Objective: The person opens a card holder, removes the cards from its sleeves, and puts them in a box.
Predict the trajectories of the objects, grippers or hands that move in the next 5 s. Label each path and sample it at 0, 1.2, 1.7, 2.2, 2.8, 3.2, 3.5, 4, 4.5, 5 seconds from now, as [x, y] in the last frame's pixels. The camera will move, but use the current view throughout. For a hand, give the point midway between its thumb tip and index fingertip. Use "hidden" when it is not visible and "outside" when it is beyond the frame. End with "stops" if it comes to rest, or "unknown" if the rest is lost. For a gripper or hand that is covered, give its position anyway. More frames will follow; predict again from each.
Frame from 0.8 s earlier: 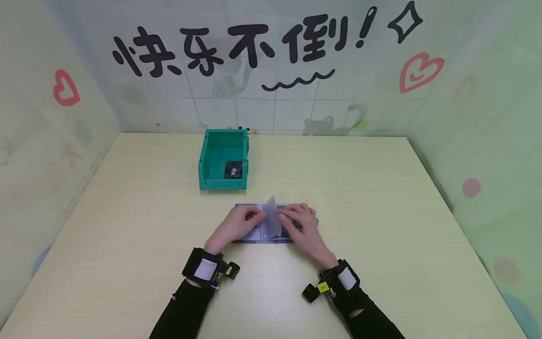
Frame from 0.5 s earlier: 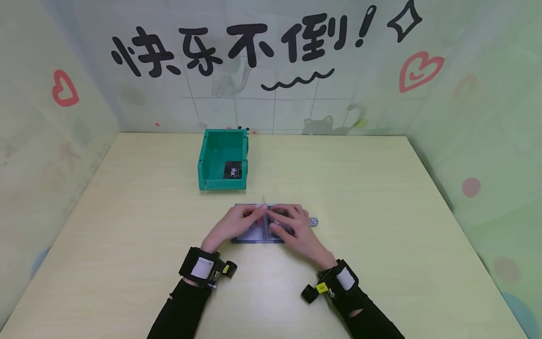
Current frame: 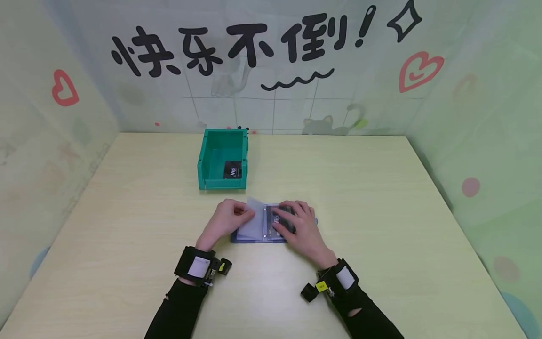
black VIP card: [280, 222] [278, 223] [277, 223] [273, 223] [269, 222] [265, 220] [262, 220] [247, 209] [237, 188] [227, 173]
left hand: [251, 213] [262, 214] [262, 215] [261, 216] [260, 216] [257, 212] [255, 210] [241, 199] [228, 181] [218, 168]

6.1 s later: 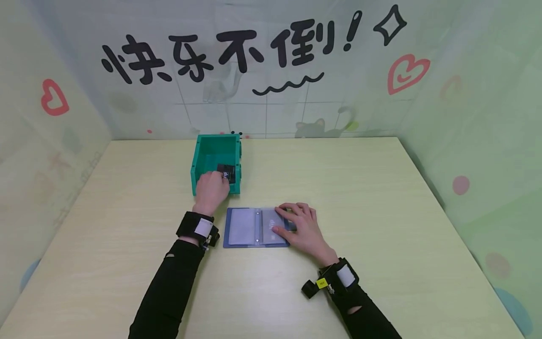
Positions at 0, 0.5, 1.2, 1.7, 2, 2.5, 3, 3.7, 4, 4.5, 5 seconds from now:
left hand: [222, 183] [224, 183] [262, 227] [260, 224] [260, 222] [259, 218] [251, 219] [235, 212] [248, 216] [255, 220] [255, 220]
right hand: [271, 217] [271, 217] [272, 216] [273, 206] [274, 209] [264, 217] stops

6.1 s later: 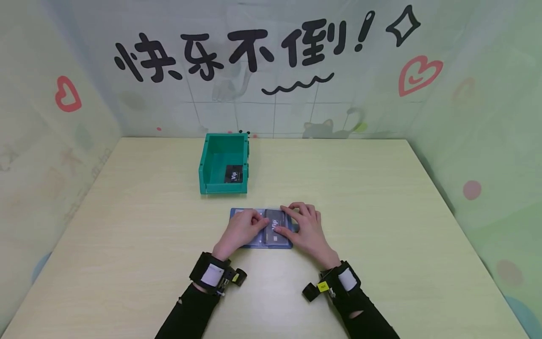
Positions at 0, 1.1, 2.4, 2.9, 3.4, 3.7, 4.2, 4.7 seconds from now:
black VIP card: [276, 228] [270, 226] [232, 180] [232, 171] [233, 168] [235, 170] stops
left hand: [263, 221] [260, 221] [222, 174] [226, 168] [227, 165] [231, 168] [233, 184] [234, 183]

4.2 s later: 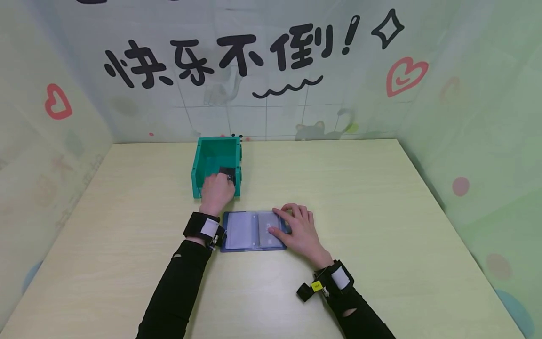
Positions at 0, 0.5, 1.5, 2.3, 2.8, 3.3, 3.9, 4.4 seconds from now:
left hand: [226, 187] [227, 186] [254, 226] [246, 218] [246, 217] [254, 220] stops

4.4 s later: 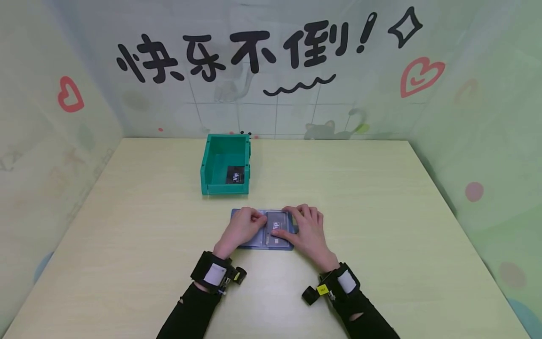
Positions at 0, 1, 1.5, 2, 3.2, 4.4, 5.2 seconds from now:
black VIP card: [276, 229] [272, 227] [264, 227] [248, 219] [228, 171] [235, 174] [235, 175]
left hand: [262, 219] [261, 215] [257, 215] [241, 205] [222, 165] [234, 184] [246, 188]

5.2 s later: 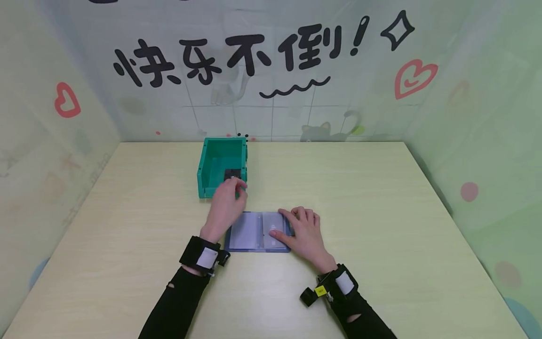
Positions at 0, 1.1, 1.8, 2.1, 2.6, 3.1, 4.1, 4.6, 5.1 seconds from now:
black VIP card: hidden [273, 230] [273, 230] [273, 230] [273, 230] [271, 230] [270, 230] [266, 229] [261, 228]
left hand: [243, 190] [253, 217] [244, 214] [242, 211] [258, 222] [257, 220] [257, 222] [256, 223] [252, 223]

